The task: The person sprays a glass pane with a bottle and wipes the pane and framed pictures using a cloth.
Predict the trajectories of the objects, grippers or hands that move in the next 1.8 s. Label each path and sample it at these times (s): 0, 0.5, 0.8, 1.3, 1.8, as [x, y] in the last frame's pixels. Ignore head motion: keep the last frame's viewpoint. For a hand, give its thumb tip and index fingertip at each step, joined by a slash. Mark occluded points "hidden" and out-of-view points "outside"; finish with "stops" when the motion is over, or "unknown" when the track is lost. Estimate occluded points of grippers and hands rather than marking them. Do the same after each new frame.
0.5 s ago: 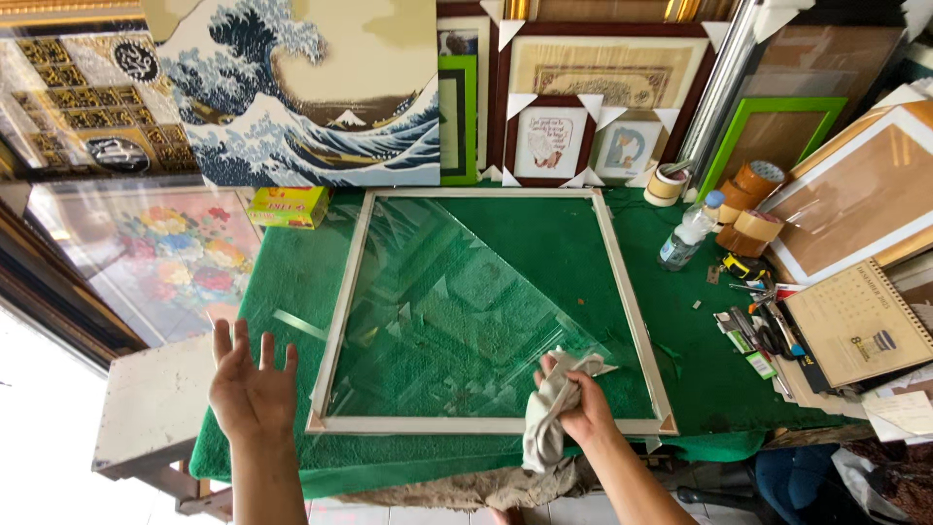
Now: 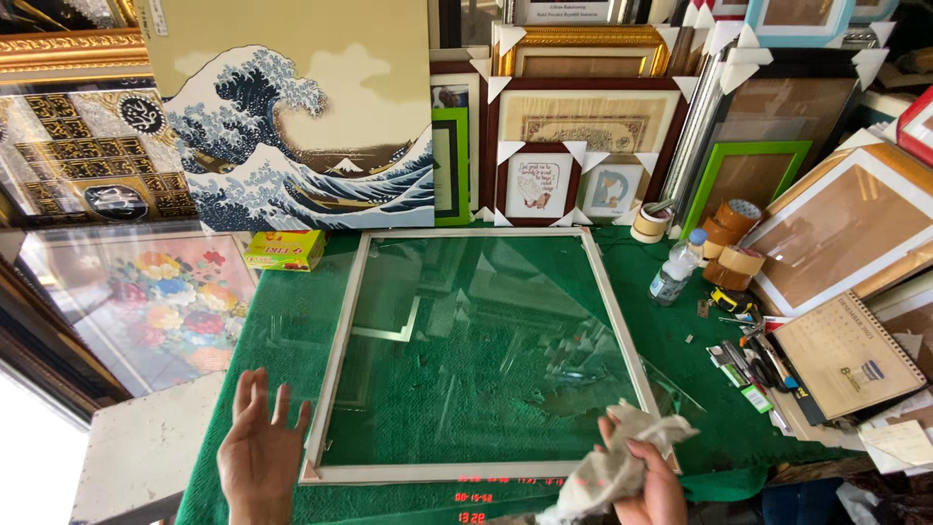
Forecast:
clear glass pane: [452, 376] [481, 369] [473, 359] [465, 348] [466, 350]
white wiping cloth: [615, 462] [645, 466] [619, 447] [605, 436] [610, 439]
left hand: [258, 400]/[246, 373] [338, 329]/[338, 308] [346, 308]/[349, 291] [348, 295]/[351, 280] [343, 300]/[349, 285]
right hand: [627, 442]/[623, 411] [657, 447]/[653, 421] [625, 433]/[630, 411] [606, 418]/[612, 406] [608, 428]/[613, 411]

